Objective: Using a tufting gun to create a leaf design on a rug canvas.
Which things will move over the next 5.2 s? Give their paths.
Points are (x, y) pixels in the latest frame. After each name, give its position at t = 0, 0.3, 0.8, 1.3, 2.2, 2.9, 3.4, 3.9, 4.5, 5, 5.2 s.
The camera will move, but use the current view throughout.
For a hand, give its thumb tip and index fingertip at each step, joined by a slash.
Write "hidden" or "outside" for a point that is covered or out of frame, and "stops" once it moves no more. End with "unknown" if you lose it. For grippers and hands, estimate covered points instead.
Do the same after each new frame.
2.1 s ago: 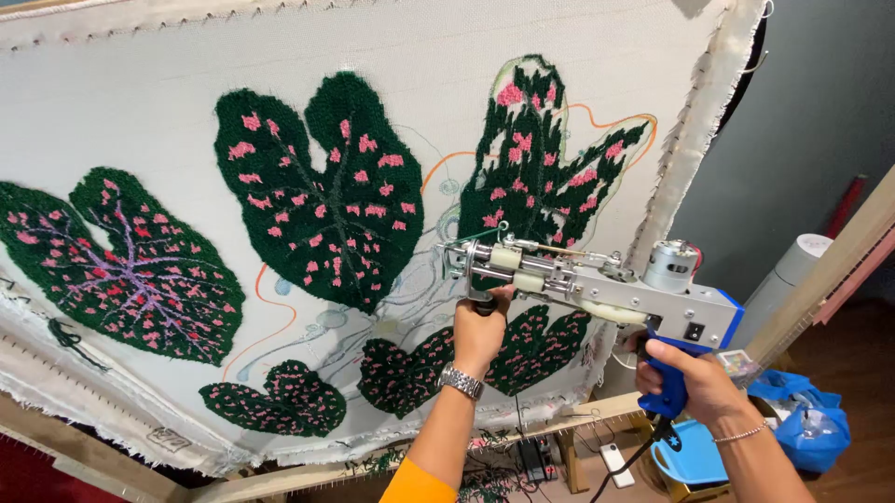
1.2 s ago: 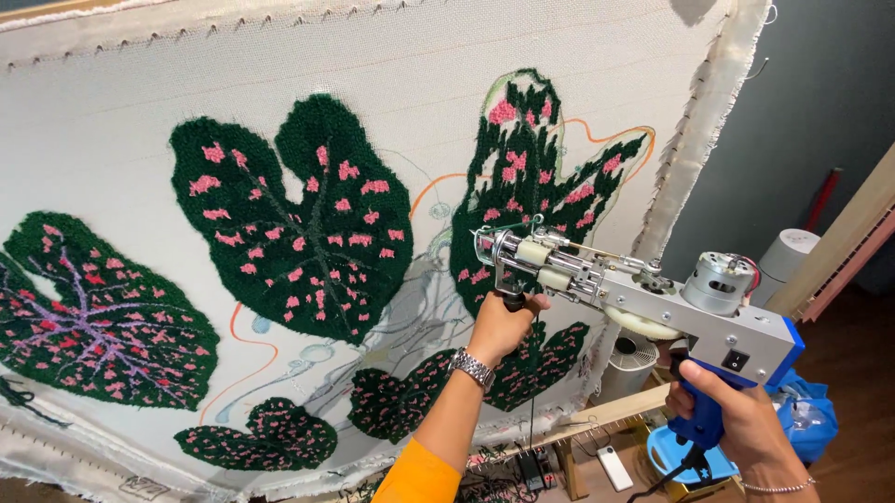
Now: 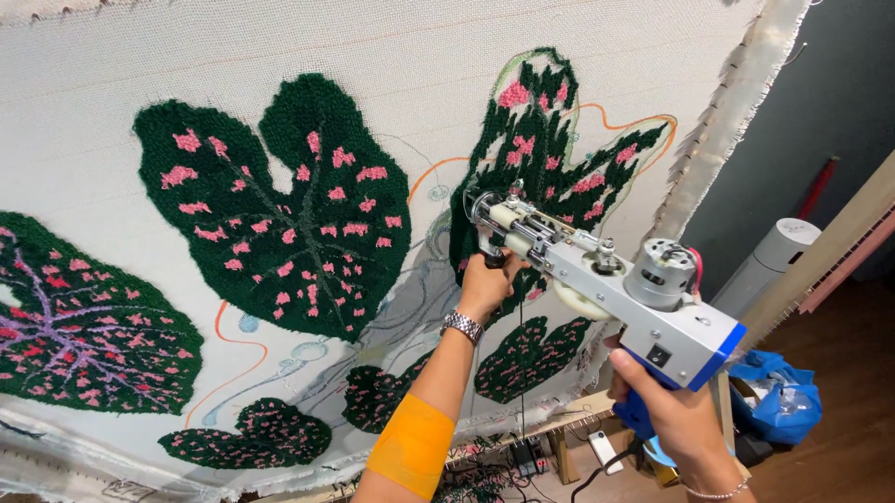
silver and blue tufting gun: (620, 300) (593, 297) (601, 290) (638, 298) (682, 311) (653, 303) (603, 290) (610, 288) (654, 290) (713, 303) (687, 302)
left hand: (514, 263)/(520, 256) (505, 252)/(507, 249) (509, 245)/(500, 249) (532, 255)/(523, 260) (557, 269)/(553, 273) (548, 275)/(544, 286) (524, 249)/(516, 258) (526, 236)/(518, 245) (535, 251)/(529, 254) (571, 260)/(576, 265) (554, 266)/(560, 265)
right hand: (614, 354)/(607, 347) (573, 351)/(578, 358) (583, 346)/(589, 357) (629, 359)/(622, 348) (685, 379)/(662, 363) (655, 367)/(640, 356) (590, 350)/(596, 350) (592, 345)/(598, 352) (642, 351)/(645, 347) (718, 377)/(690, 358) (696, 374)/(684, 362)

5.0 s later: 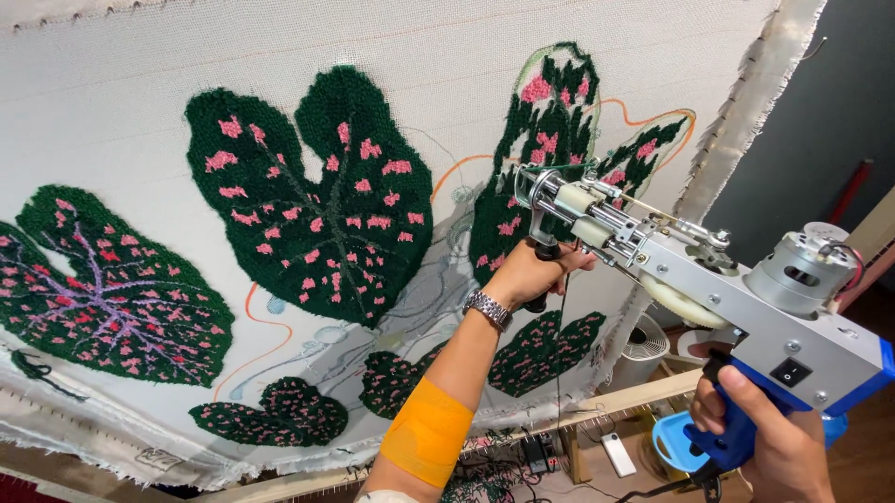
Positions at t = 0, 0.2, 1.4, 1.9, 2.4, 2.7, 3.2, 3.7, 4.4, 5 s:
silver and blue tufting gun: (727, 302) (701, 301) (596, 293) (599, 295) (615, 286) (650, 289) (733, 298) (681, 311) (648, 296) (613, 295)
left hand: (586, 255)/(591, 260) (568, 261)/(574, 261) (527, 244)/(529, 249) (524, 241)/(518, 255) (538, 222)/(525, 237) (550, 244)/(540, 244) (593, 252)/(589, 256) (574, 278)/(572, 287) (558, 262)/(551, 265) (536, 242)/(533, 248)
right hand: (728, 374)/(702, 355) (705, 370)/(695, 359) (587, 349)/(596, 351) (581, 344)/(587, 356) (590, 336)/(594, 343) (637, 348)/(639, 341) (721, 372)/(704, 354) (681, 375)/(670, 365) (638, 349)/(636, 338) (595, 346)/(599, 339)

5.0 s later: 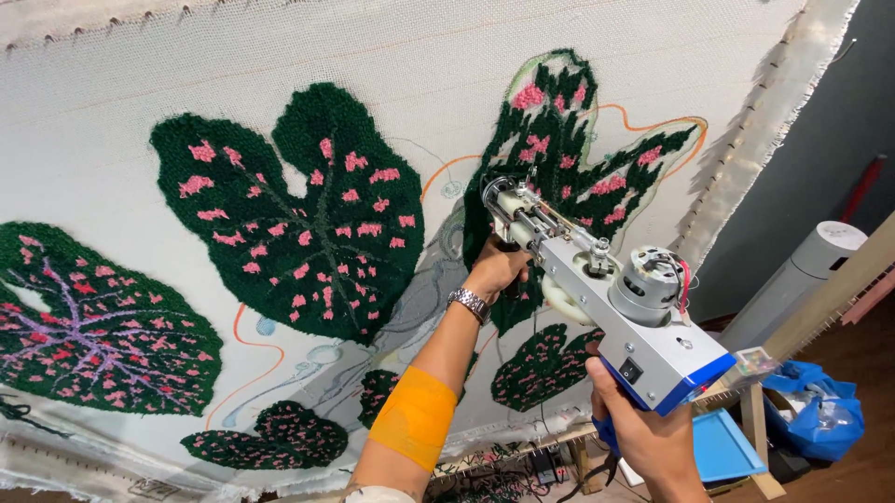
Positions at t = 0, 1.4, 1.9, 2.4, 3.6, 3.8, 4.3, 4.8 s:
silver and blue tufting gun: (610, 309) (647, 313) (758, 322) (763, 334) (723, 343) (718, 343) (711, 339) (706, 333)
left hand: (530, 251)/(527, 257) (546, 251)/(536, 247) (599, 259)/(603, 260) (486, 213)/(499, 216) (485, 214)/(484, 211) (480, 230)/(475, 231) (486, 217)/(483, 210) (511, 274)/(502, 257)
right hand: (590, 368)/(594, 359) (626, 374)/(628, 355) (749, 401)/(743, 372) (762, 414)/(743, 383) (731, 421)/(724, 399) (727, 418)/(722, 399) (724, 413)/(720, 394) (718, 408)/(699, 391)

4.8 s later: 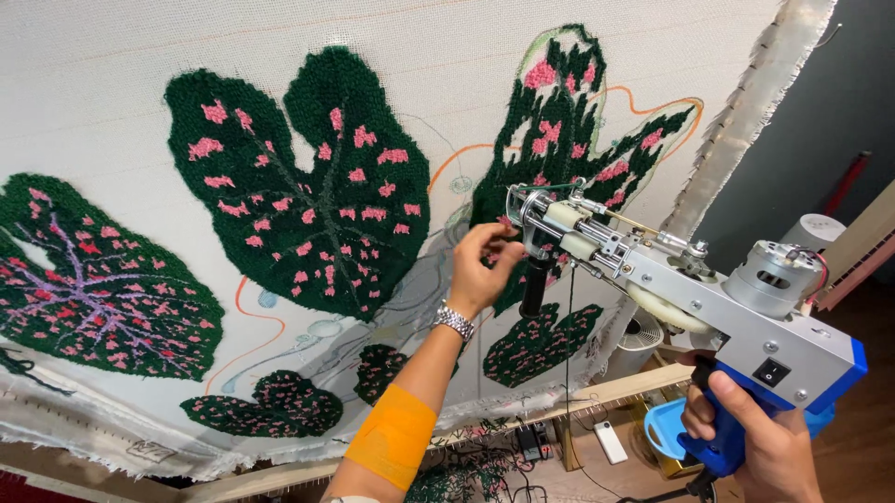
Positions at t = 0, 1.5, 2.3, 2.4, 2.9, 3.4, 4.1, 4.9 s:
silver and blue tufting gun: (709, 307) (672, 280) (614, 275) (616, 274) (710, 286) (742, 296) (702, 292) (606, 297)
left hand: (519, 247)/(510, 231) (566, 249)/(557, 252) (541, 222)/(536, 227) (541, 222)/(536, 230) (558, 245)/(569, 239) (580, 260)/(593, 255) (565, 272)/(564, 278) (531, 247)/(528, 246)
right hand: (717, 377)/(699, 362) (669, 344)/(663, 334) (599, 339)/(602, 344) (601, 338)/(603, 342) (715, 361)/(709, 347) (746, 367)/(714, 347) (707, 359)/(700, 350) (587, 360)/(593, 356)

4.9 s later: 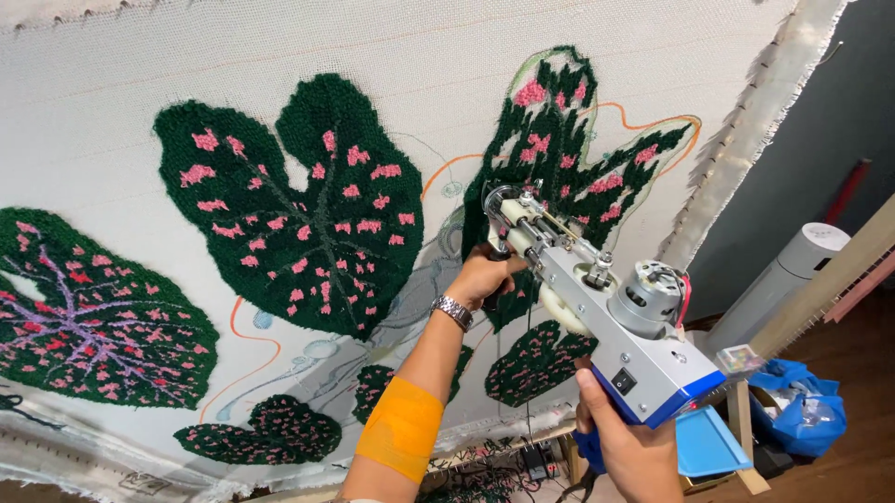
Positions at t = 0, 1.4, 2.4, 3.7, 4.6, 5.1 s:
silver and blue tufting gun: (601, 312) (678, 327) (599, 317) (679, 310) (714, 334) (727, 338)
left hand: (526, 260)/(524, 260) (541, 284)/(553, 275) (515, 254)/(514, 252) (549, 249)/(551, 251) (573, 304)/(579, 304) (587, 320)/(585, 330)
right hand: (582, 377)/(589, 372) (669, 397)/(646, 379) (571, 374)/(583, 355) (668, 380)/(664, 367) (735, 414)/(724, 393) (757, 422)/(734, 408)

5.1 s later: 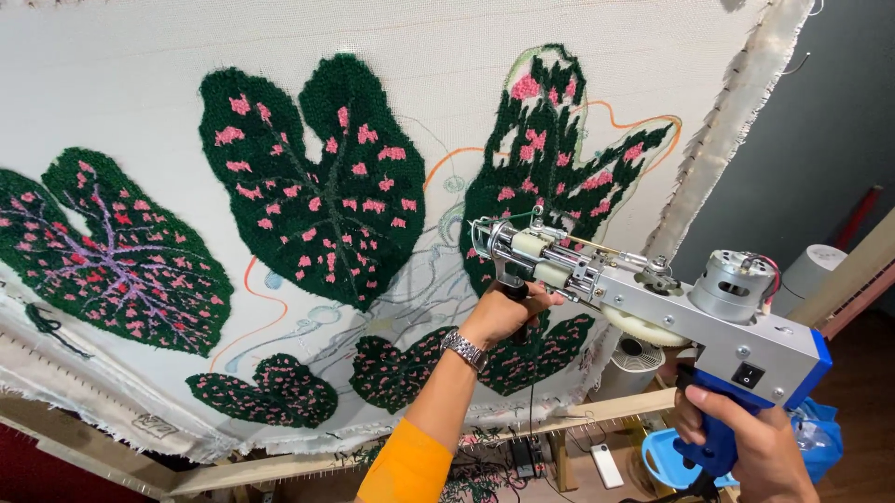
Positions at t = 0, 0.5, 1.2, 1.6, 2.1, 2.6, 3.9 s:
silver and blue tufting gun: (678, 317) (678, 313) (523, 282) (320, 278) (383, 314) (412, 335) (610, 302)
dark green yarn strand: (531, 398) (531, 398) (543, 364) (662, 477) hidden hidden (481, 368)
left hand: (557, 298)/(556, 308) (545, 308)/(541, 285) (450, 299)/(444, 304) (259, 327)/(259, 334) (334, 332)/(331, 335) (362, 340)/(360, 345) (498, 273)/(499, 277)
right hand: (698, 392)/(682, 382) (702, 393)/(680, 372) (624, 427)/(636, 437) outside unknown

